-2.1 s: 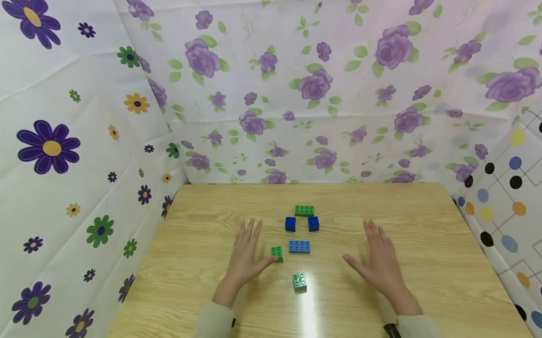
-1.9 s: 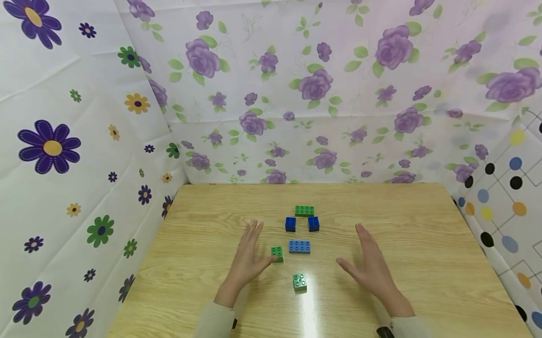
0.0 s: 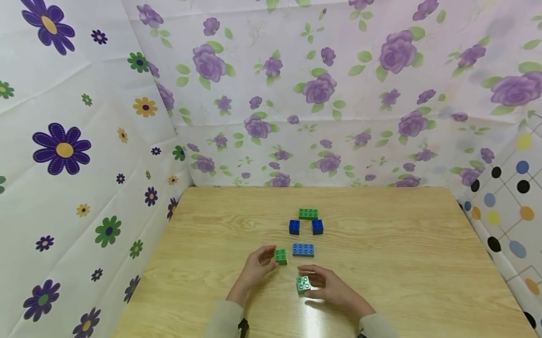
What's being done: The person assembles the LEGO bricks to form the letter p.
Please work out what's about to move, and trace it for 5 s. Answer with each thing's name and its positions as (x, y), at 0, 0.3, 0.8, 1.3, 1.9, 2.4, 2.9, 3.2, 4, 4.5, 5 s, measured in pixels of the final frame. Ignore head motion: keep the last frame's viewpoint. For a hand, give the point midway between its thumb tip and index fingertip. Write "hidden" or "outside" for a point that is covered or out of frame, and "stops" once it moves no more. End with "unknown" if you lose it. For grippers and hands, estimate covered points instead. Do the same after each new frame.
green square LEGO brick: (303, 284) (303, 284) (303, 283) (304, 280) (306, 265) stops
green square LEGO brick: (280, 256) (280, 256) (280, 256) (282, 255) (282, 255) (282, 255) (283, 255) (285, 253) (298, 254) (301, 256) (303, 257)
left hand: (274, 252) (273, 253) (276, 251) (277, 251) (277, 252) (277, 251) (277, 252) (279, 250) (293, 251) (296, 253) (297, 253)
right hand: (298, 276) (297, 278) (302, 277) (302, 274) (304, 260) stops

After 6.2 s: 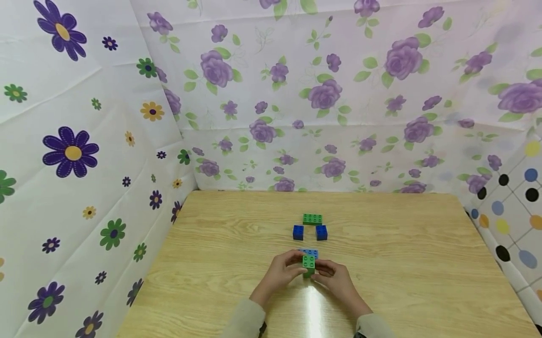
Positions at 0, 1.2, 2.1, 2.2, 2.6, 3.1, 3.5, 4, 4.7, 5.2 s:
right hand: (308, 265) (313, 250) (308, 250) (308, 250) (310, 248) (312, 247) (315, 246) (318, 244) (315, 253) (313, 258)

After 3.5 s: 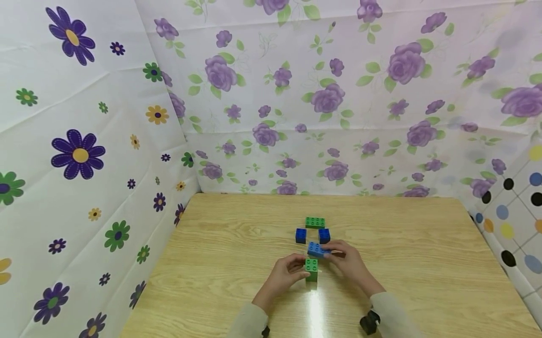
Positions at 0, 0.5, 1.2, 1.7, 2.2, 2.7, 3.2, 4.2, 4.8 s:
light blue long LEGO brick: (318, 251) (321, 251) (318, 258) (317, 262) stops
right hand: (318, 249) (321, 248) (318, 256) (316, 261) (315, 264) (316, 264) (314, 264) (311, 265) (311, 258)

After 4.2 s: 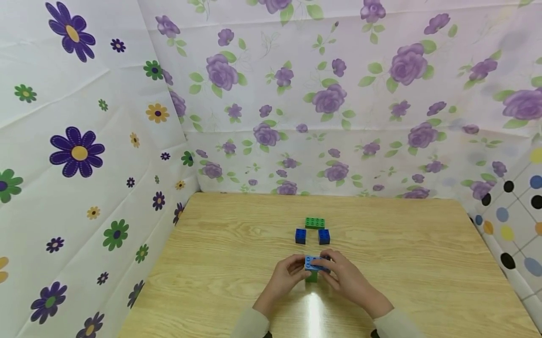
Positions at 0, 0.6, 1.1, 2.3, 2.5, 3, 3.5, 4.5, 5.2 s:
right hand: (311, 266) (311, 259) (313, 239) (299, 230) stops

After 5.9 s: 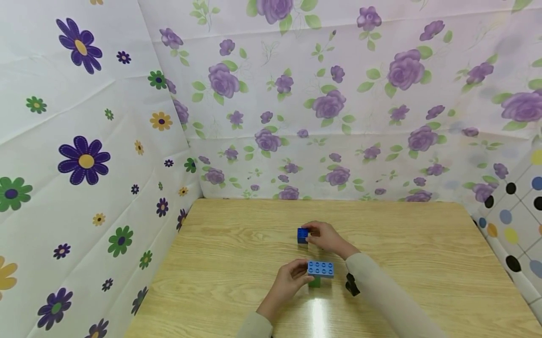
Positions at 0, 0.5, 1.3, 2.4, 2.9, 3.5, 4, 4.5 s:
dark blue square LEGO brick: (302, 236) (304, 235) (308, 237) (311, 241) (312, 244) (314, 247) (314, 252) (314, 258)
right hand: (300, 230) (301, 230) (305, 231) (308, 235) (309, 238) (311, 241) (312, 245) (312, 252)

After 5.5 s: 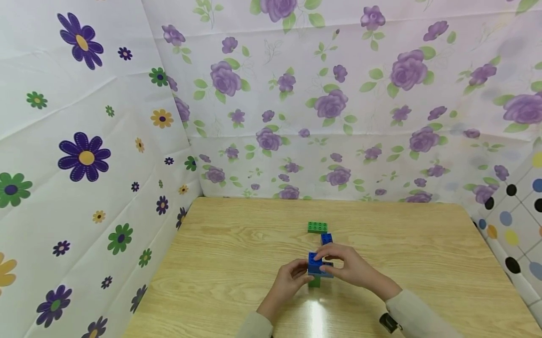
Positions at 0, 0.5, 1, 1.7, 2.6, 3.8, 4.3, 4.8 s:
right hand: (313, 261) (312, 263) (312, 264) (313, 262) (330, 234) (323, 234) stops

